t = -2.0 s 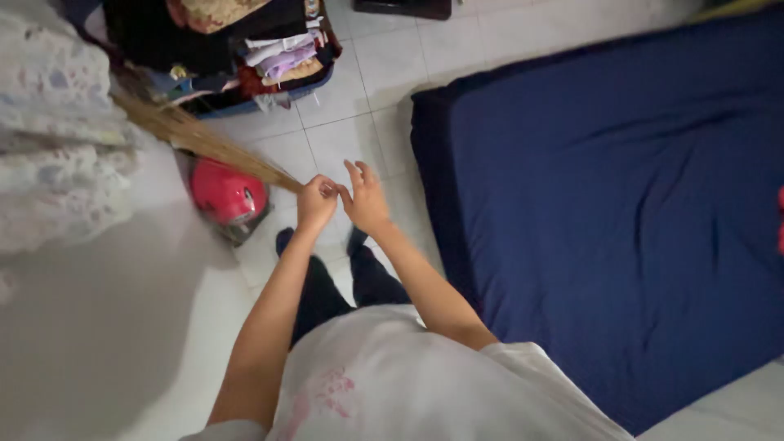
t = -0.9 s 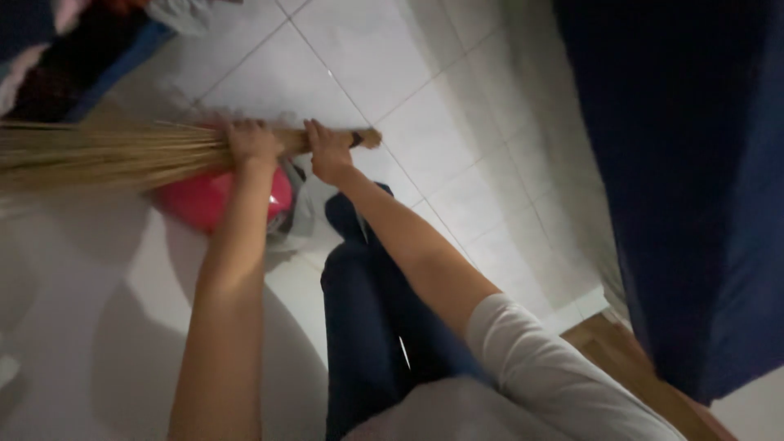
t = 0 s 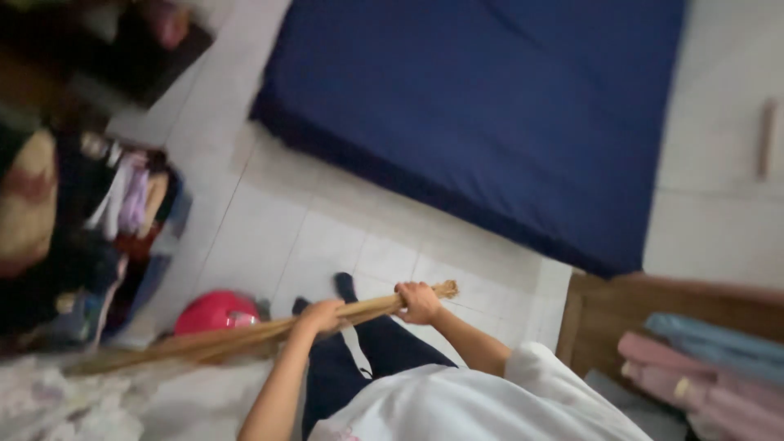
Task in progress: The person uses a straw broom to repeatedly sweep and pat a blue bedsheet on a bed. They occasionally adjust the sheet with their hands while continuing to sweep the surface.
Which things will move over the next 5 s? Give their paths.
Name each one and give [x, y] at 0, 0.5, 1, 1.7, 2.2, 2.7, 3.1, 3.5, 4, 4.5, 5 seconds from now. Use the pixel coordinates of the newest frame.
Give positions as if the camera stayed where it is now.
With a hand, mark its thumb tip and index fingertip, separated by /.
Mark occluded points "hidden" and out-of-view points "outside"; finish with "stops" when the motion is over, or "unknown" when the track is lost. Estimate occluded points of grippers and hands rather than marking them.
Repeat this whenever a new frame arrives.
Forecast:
straw broom: [257, 333] [400, 225] [634, 261] [592, 147] [441, 144] [641, 159] [504, 124] [565, 70] [461, 124] [422, 56] [282, 171]
left hand: [340, 318]/[340, 306] [460, 279]/[470, 264] [505, 280]/[504, 264] [523, 241]/[516, 209] [552, 205]/[552, 188] [567, 189]/[568, 173] [510, 190]/[493, 184] [521, 189]/[500, 174] [457, 191]/[434, 180] [427, 159]/[402, 139] [373, 183]/[378, 194]
right hand: [393, 312]/[396, 293] [487, 330]/[490, 327] [579, 292]/[574, 308] [543, 227]/[546, 232] [465, 228]/[466, 223] [585, 195]/[592, 201] [504, 198]/[505, 191] [538, 168]/[541, 168] [453, 197]/[453, 196] [441, 156]/[442, 149] [374, 199]/[377, 195]

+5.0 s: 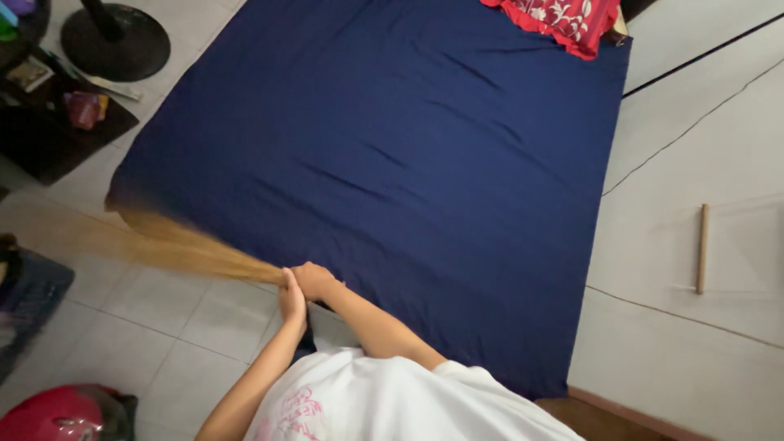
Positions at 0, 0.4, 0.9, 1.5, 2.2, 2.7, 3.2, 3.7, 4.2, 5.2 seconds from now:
straw broom: [190, 254] [369, 172] [484, 317] [373, 278] [333, 231] [221, 243] [464, 260] [512, 259] [551, 252] [547, 165]
left hand: [285, 269]/[298, 277] [374, 269]/[366, 268] [446, 363]/[428, 356] [334, 355]/[323, 359] [295, 336]/[285, 325] [305, 327]/[307, 331] [392, 318]/[380, 299] [441, 304]/[434, 299] [480, 279]/[467, 285] [426, 231]/[419, 205]
right hand: [287, 285]/[294, 280] [361, 276]/[364, 274] [434, 334]/[433, 343] [320, 349]/[325, 354] [283, 320]/[291, 321] [290, 330]/[297, 324] [385, 293]/[389, 304] [433, 289]/[437, 302] [515, 261]/[499, 269] [500, 204]/[513, 210]

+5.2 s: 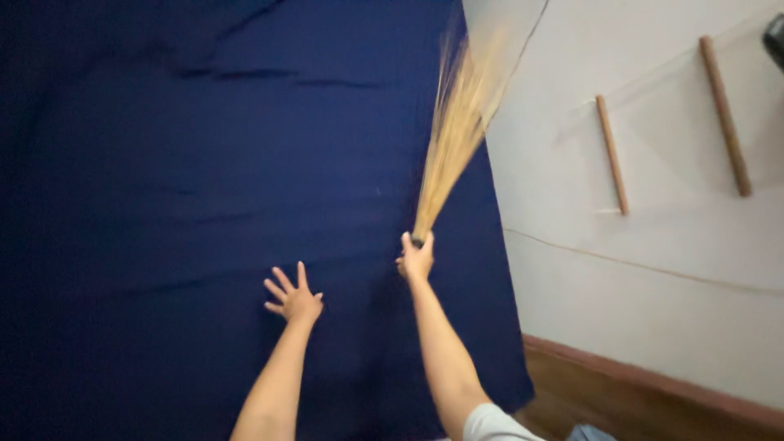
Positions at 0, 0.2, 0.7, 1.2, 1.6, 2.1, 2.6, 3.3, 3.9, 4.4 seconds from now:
straw broom: [448, 153] [461, 121] [144, 184] [374, 138] [158, 244] [406, 222] [95, 436] [339, 293] [84, 284] outside
left hand: [320, 295]/[298, 262] [311, 310]/[296, 272] [298, 314]/[284, 277] [293, 303]/[279, 263] [299, 349]/[291, 318] [270, 385]/[258, 351] [274, 398]/[256, 374] [240, 440]/[211, 416] outside outside
right hand: [402, 233]/[422, 227] [416, 176]/[435, 176] [270, 245]/[261, 223] [361, 232]/[371, 232] [291, 336]/[292, 315] [378, 337]/[385, 330] [292, 434]/[289, 412] [339, 402]/[346, 386] [187, 413]/[192, 398] outside/[110, 424]

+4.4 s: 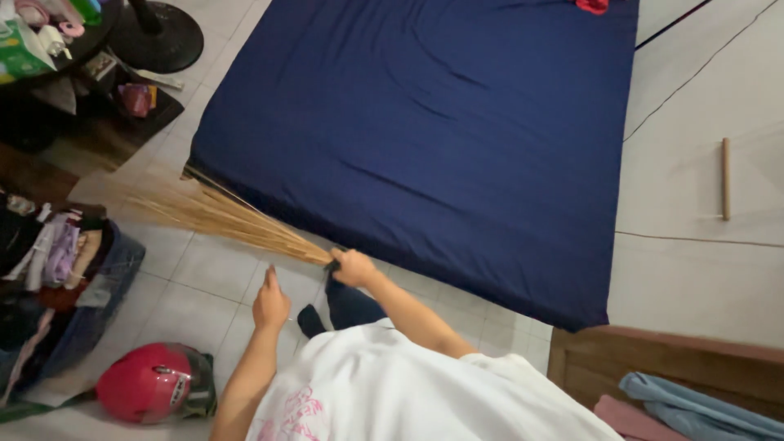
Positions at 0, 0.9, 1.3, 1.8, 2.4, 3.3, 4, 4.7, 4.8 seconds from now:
straw broom: [227, 220] [310, 124] [462, 102] [316, 55] [473, 110] [529, 60] outside [398, 9] [366, 9]
left hand: [279, 291]/[270, 263] [298, 240]/[288, 213] [294, 208]/[291, 183] [273, 185]/[276, 158] [325, 173]/[323, 148] [354, 160]/[351, 126] [352, 154]/[351, 125] [352, 162]/[351, 133] [353, 162]/[352, 132]
right hand: [336, 274]/[333, 252] [358, 199]/[360, 191] [409, 176]/[414, 175] [321, 151]/[326, 142] [418, 151]/[419, 152] [471, 115]/[476, 116] [373, 63]/[374, 56] [399, 62]/[398, 64] [380, 68]/[385, 64]

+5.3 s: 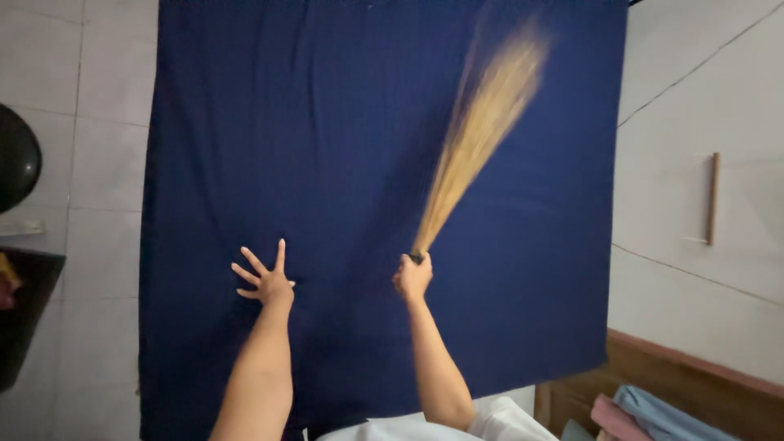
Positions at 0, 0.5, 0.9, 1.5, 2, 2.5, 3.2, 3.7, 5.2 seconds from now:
straw broom: [463, 157] [251, 294] [458, 290] outside outside outside outside outside outside
left hand: [292, 282]/[279, 240] [270, 320]/[259, 289] [230, 357]/[222, 321] [242, 358]/[221, 324] [315, 394]/[304, 362] [330, 425]/[327, 387] [394, 374]/[399, 344] [493, 356]/[495, 328] [409, 380]/[394, 385]
right hand: [402, 253]/[408, 251] [316, 332]/[321, 315] [391, 330]/[399, 326] [352, 411]/[353, 395] outside outside [438, 439]/[441, 427] [501, 399]/[510, 396] [402, 424]/[408, 396]

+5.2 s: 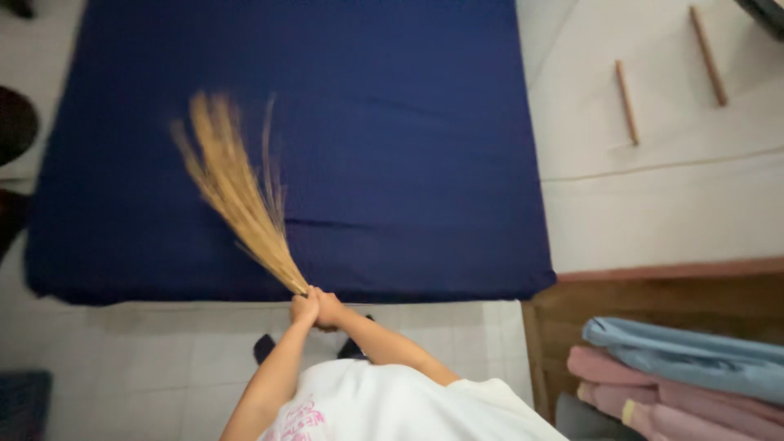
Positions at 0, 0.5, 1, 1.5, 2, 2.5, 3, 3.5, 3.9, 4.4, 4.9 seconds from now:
straw broom: [251, 218] [270, 203] [169, 269] [444, 253] [493, 261] [327, 183] [386, 148] stops
navy blue bedsheet: [300, 135] [300, 135] [300, 135] [300, 135] [300, 135] [300, 135] [300, 135] [339, 156] [342, 172] [399, 183] [415, 193]
left hand: [313, 281]/[306, 297] [293, 282]/[281, 289] [268, 302]/[259, 321] [409, 321]/[397, 316] [450, 327]/[438, 318] [374, 269]/[359, 278] [341, 276]/[330, 291] [324, 276]/[328, 289] [323, 303]/[321, 312] [428, 284]/[423, 264] [422, 290]/[423, 280]
right hand: [301, 314]/[310, 291] [271, 300]/[285, 290] [270, 334]/[263, 315] [404, 317]/[396, 311] [425, 324]/[432, 317] [366, 289]/[372, 276] [403, 238]/[403, 244] [433, 273]/[430, 286] [421, 302]/[419, 302] [444, 285]/[443, 292] [500, 284]/[499, 287]

